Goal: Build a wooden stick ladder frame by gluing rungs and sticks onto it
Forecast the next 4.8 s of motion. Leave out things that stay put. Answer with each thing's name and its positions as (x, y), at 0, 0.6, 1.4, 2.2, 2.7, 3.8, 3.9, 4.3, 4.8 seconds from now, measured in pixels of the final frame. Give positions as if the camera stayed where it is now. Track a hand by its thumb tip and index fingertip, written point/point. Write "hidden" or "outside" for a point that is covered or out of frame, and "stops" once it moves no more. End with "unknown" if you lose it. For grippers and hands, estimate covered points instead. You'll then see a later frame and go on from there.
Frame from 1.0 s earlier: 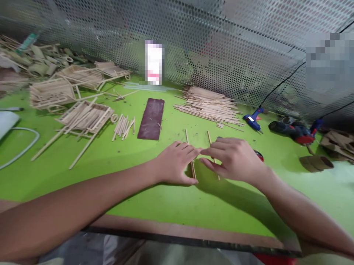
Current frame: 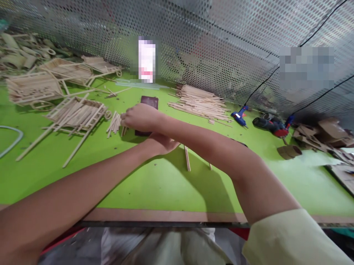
wooden stick ladder frame: (195, 150) (195, 145) (190, 146) (189, 148) (188, 147) (187, 149) (187, 150) (182, 158) (182, 158)
short wooden stick: (123, 124) (184, 120) (192, 143) (191, 145) (191, 143) (189, 144) (189, 144) (187, 153) (187, 153)
left hand: (181, 142)/(183, 124) (183, 144)/(185, 141) (185, 139)/(184, 138) (190, 142)/(183, 146) (187, 140)/(183, 143) (186, 142)/(184, 145) (186, 143)/(184, 147) (191, 155)/(184, 156) (190, 155)/(184, 156)
right hand: (128, 123)/(133, 123) (178, 117)/(179, 121) (202, 138)/(203, 147) (201, 137)/(202, 147) (201, 139)/(201, 142) (197, 146)/(195, 147) (196, 147)/(195, 148) (192, 154)/(191, 155) (193, 153)/(193, 154)

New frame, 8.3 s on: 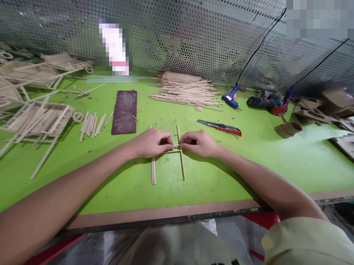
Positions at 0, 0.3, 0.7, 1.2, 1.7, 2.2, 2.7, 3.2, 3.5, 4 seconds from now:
right hand: (179, 146)/(180, 147) (178, 144)/(178, 146) (179, 143)/(178, 144) (178, 142)/(178, 143) (179, 140)/(178, 141) (180, 140)/(179, 141) (179, 141)/(179, 142) (183, 133)/(184, 138) (182, 132)/(192, 141) (187, 129)/(183, 130)

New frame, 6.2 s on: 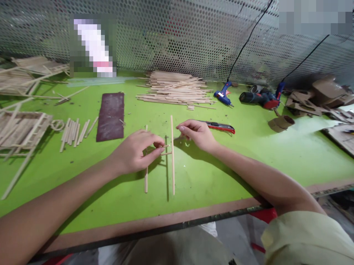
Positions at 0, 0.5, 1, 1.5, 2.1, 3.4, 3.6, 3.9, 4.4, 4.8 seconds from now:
wooden stick ladder frame: (160, 155) (160, 153) (161, 151) (156, 140) (154, 139) (181, 108) stops
short wooden stick: (165, 146) (163, 144) (163, 142) (155, 132) (154, 130) (181, 93) stops
blue hot glue gun: (223, 95) (223, 95) (223, 95) (223, 95) (227, 85) outside (264, 6) (250, 20) (248, 22) (240, 30)
left hand: (163, 149)/(163, 152) (161, 148)/(162, 151) (162, 146)/(161, 147) (155, 135)/(156, 137) (154, 132)/(155, 136) (180, 97)/(179, 100) stops
right hand: (176, 128)/(178, 130) (192, 110)/(198, 121) (188, 120)/(185, 119) (227, 88)/(222, 82) (233, 95)/(233, 89) (218, 58)/(252, 59) (218, 59)/(250, 60) (219, 63)/(245, 62) (216, 62)/(243, 62) (220, 65)/(243, 63)

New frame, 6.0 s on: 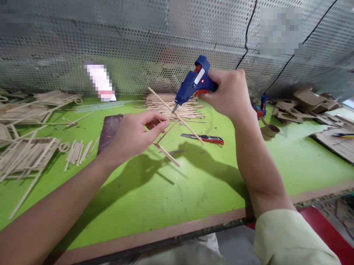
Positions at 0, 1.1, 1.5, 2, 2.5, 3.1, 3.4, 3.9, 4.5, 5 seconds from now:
wooden stick ladder frame: (168, 132) (158, 152) (154, 157) (155, 160) (153, 160) stops
short wooden stick: (169, 119) (161, 146) (158, 150) stops
blue hot glue gun: (194, 82) (213, 104) (212, 113) (208, 111) stops
left hand: (166, 123)/(167, 124) (162, 146)/(161, 150) (158, 150)/(157, 155) (157, 152)/(156, 155) (156, 151)/(157, 155) (156, 150)/(156, 156) stops
right hand: (196, 94)/(210, 93) (216, 110)/(216, 107) (217, 113)/(214, 107) (169, 145)/(158, 141) (169, 147)/(158, 145) (164, 151)/(157, 145) stops

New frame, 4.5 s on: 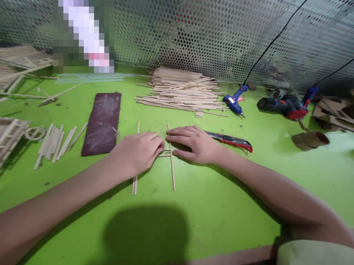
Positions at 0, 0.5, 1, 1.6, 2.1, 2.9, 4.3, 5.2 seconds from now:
wooden stick ladder frame: (154, 156) (154, 156) (154, 156) (155, 156) (157, 154) (157, 152) (163, 150) (163, 150)
short wooden stick: (164, 150) (164, 151) (156, 150) (154, 151) (156, 150) (156, 150) (161, 145) (161, 145)
left hand: (161, 145)/(159, 151) (161, 146)/(158, 152) (156, 135)/(157, 137) (143, 171)/(147, 145) (145, 162)/(150, 144) (134, 172)/(141, 173) (79, 141)/(83, 120) (73, 141)/(83, 109)
right hand: (172, 153)/(163, 141) (172, 153)/(163, 141) (172, 153)/(164, 136) (174, 150)/(167, 133) (174, 148)/(168, 132) (184, 143)/(177, 133) (183, 145)/(176, 136) (184, 145)/(177, 136)

